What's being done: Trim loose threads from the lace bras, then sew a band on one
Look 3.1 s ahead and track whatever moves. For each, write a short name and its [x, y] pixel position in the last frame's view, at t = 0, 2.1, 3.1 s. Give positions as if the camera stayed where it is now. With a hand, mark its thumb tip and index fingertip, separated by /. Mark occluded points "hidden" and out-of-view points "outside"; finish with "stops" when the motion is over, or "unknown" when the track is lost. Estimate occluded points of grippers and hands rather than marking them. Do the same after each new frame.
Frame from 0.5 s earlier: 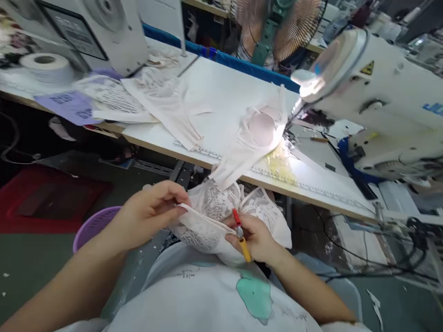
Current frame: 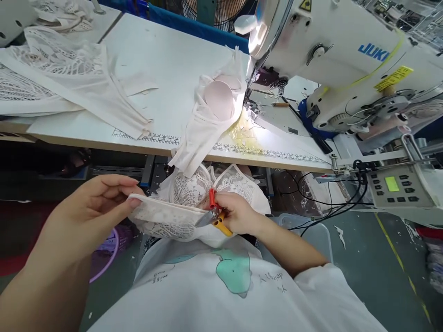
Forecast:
red and yellow scissors: [215, 216] [274, 191] [243, 193]
pale pink lace bra: [173, 219] [225, 206] [218, 203]
left hand: [140, 196]/[132, 184] [217, 185]/[224, 177] [216, 180]/[215, 178]
right hand: [207, 217]/[210, 217] [263, 192]/[263, 186] [248, 189]/[253, 192]

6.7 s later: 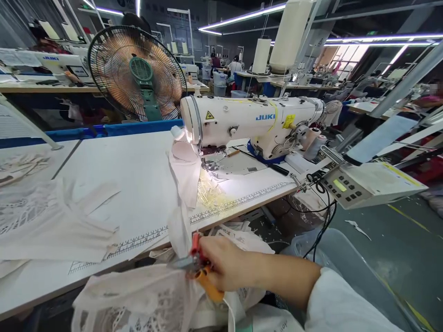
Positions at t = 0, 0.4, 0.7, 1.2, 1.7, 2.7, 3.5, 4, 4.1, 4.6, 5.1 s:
red and yellow scissors: [197, 265] [189, 291] [181, 315] [163, 326] [161, 275] [159, 283] [178, 296] [189, 304] [188, 305] [219, 265] [236, 264]
pale pink lace bra: [138, 300] outside outside outside [172, 325] [173, 327] outside outside outside [186, 328] [218, 300]
right hand: [194, 280]/[200, 265] outside [204, 313]/[206, 305] [195, 302]/[194, 298] [185, 278]/[191, 266] [186, 281]/[187, 272] unknown

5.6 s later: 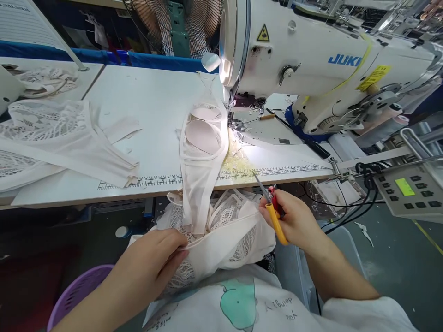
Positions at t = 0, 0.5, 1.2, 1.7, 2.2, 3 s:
red and yellow scissors: [271, 204] [221, 248] [246, 235] [256, 194] [249, 210] [248, 224]
pale pink lace bra: [215, 249] [206, 277] [183, 270] [220, 270] [206, 258] [207, 248]
left hand: [184, 247]/[185, 254] [189, 251]/[198, 255] [183, 223]/[184, 214] [229, 217]/[229, 194] [231, 214]/[223, 225] [228, 212]/[222, 219]
right hand: [265, 212]/[267, 212] [230, 254]/[238, 250] [236, 250]/[249, 242] [234, 217]/[240, 207] [250, 245]/[245, 221] [242, 250]/[260, 234]

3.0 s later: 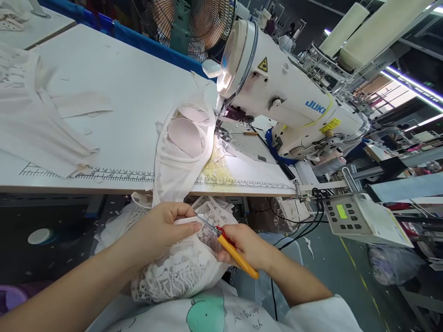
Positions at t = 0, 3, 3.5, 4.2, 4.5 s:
red and yellow scissors: [221, 237] [195, 196] outside [158, 200] [109, 236]
pale pink lace bra: [181, 266] [177, 141] stops
pale pink lace bra: hidden [59, 270] [62, 251] [134, 264] [133, 283]
right hand: [211, 266]/[230, 249] [181, 217]/[191, 202] outside/[94, 317] [177, 214]/[186, 208] [153, 246]/[162, 234]

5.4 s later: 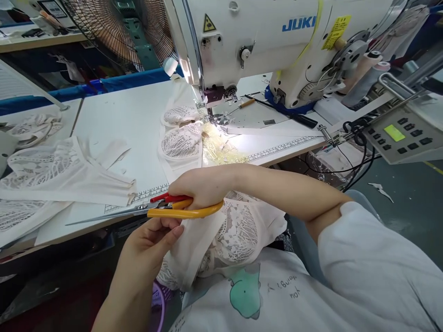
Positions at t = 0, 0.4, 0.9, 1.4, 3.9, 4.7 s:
red and yellow scissors: [154, 208] [157, 210] [166, 204] [209, 231] [248, 222] [223, 173]
pale pink lace bra: [190, 244] [193, 240] [188, 249] [176, 251] [206, 256] [215, 249]
left hand: [186, 229]/[178, 228] [187, 224]/[180, 224] [184, 223]/[188, 222] [170, 223]/[172, 232] [179, 229]/[180, 228] [217, 210]/[215, 203]
right hand: [189, 211]/[188, 205] [191, 210]/[191, 205] [190, 214]/[191, 205] [216, 262]/[234, 242] [251, 236]/[261, 228] [205, 213]/[215, 195]

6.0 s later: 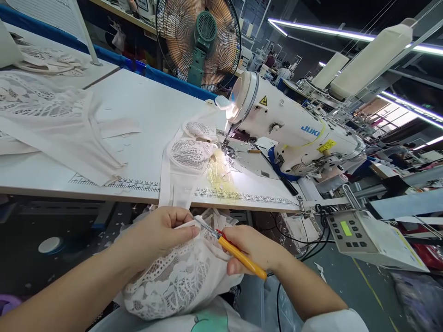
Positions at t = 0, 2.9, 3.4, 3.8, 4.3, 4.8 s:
red and yellow scissors: [221, 239] [204, 198] [96, 293] [171, 228] [139, 219] [153, 201]
pale pink lace bra: [176, 277] [202, 156] stops
pale pink lace bra: hidden [135, 248] [84, 243] [128, 293] [146, 272] [161, 254]
right hand: [222, 278]/[232, 252] [198, 217]/[207, 204] [108, 306]/[112, 293] [187, 239]/[193, 233] [169, 228]/[176, 219] [176, 219]/[184, 209]

